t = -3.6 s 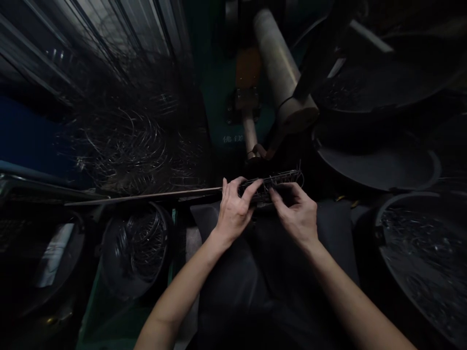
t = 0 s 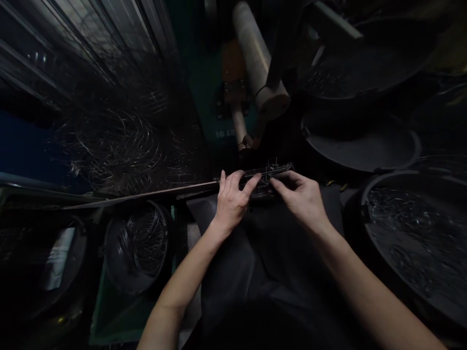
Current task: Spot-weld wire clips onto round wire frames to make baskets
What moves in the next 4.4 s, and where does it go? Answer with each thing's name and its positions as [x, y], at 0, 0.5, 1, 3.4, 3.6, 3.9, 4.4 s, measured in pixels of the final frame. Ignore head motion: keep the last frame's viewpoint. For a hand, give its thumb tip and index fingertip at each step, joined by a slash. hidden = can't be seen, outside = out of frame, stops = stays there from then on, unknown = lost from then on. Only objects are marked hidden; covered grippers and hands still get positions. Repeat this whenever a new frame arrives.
round wire basket frame: [261, 182] [262, 172] [264, 164] [260, 180] [261, 181] [260, 179] [261, 168]
left hand: [245, 188]/[257, 173] [244, 182]/[254, 166] [243, 177]/[253, 158] [239, 192]/[248, 170] [241, 190]/[255, 171] [242, 187]/[253, 169] [241, 180]/[251, 161]
right hand: [270, 179]/[270, 181] [264, 171]/[265, 171] [262, 163]/[264, 164] unknown

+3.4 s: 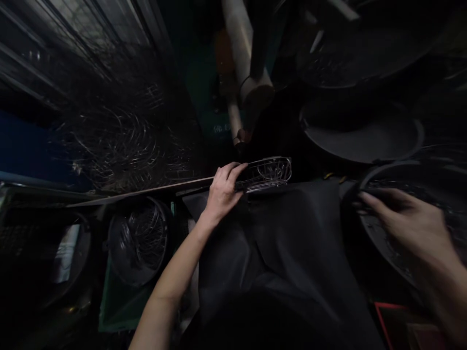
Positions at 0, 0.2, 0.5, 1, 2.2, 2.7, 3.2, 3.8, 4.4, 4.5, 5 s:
round wire basket frame: [258, 175] [260, 176] [258, 173] [259, 163] [265, 179] [268, 193] [261, 172] [259, 163] [260, 159] stops
left hand: [238, 187]/[246, 164] [240, 185]/[253, 166] [241, 181]/[251, 164] [240, 175]/[249, 156] [250, 183]/[260, 160] [250, 209]/[239, 181] [252, 183]/[252, 162] [249, 176]/[249, 155] [250, 169]/[251, 148] [250, 168]/[250, 147] [252, 169]/[252, 151]

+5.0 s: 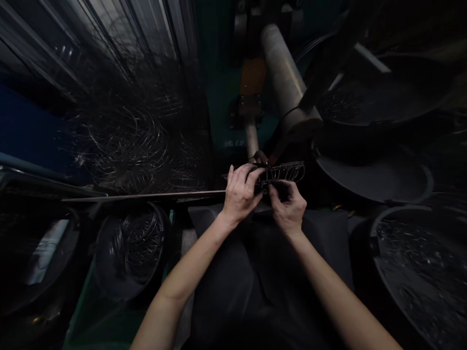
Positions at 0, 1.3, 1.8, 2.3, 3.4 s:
round wire basket frame: [269, 178] [276, 214] [268, 215] [268, 194] [265, 181]
left hand: [260, 188]/[262, 170] [274, 218]/[280, 193] [241, 222]/[232, 186] [247, 198]/[261, 180] [247, 187]/[260, 171]

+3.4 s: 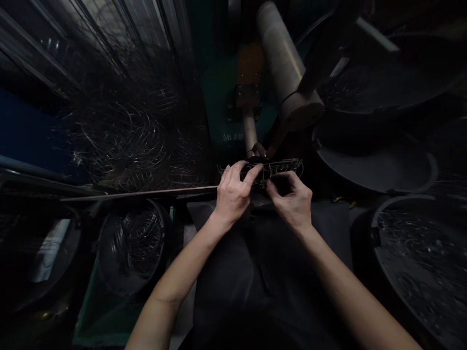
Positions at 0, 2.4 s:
round wire basket frame: [264, 175] [271, 206]
left hand: [246, 181]/[259, 165] [249, 212]/[262, 185]
right hand: [268, 182]/[271, 181] [300, 216]/[298, 212]

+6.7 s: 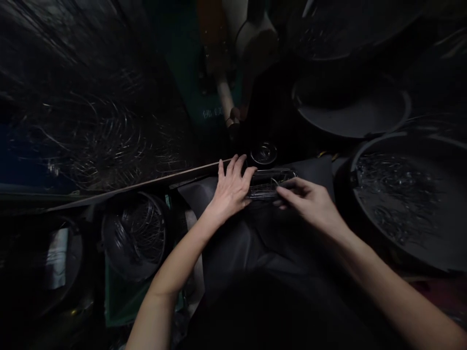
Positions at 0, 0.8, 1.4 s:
round wire basket frame: [264, 186] [258, 162] [255, 146]
small wire clip: [276, 183] [256, 159] [250, 149]
left hand: [247, 197]/[255, 169] [235, 175]/[245, 153] [230, 160]/[242, 139]
right hand: [282, 189]/[281, 188] [258, 166]/[261, 169] [254, 148]/[255, 148]

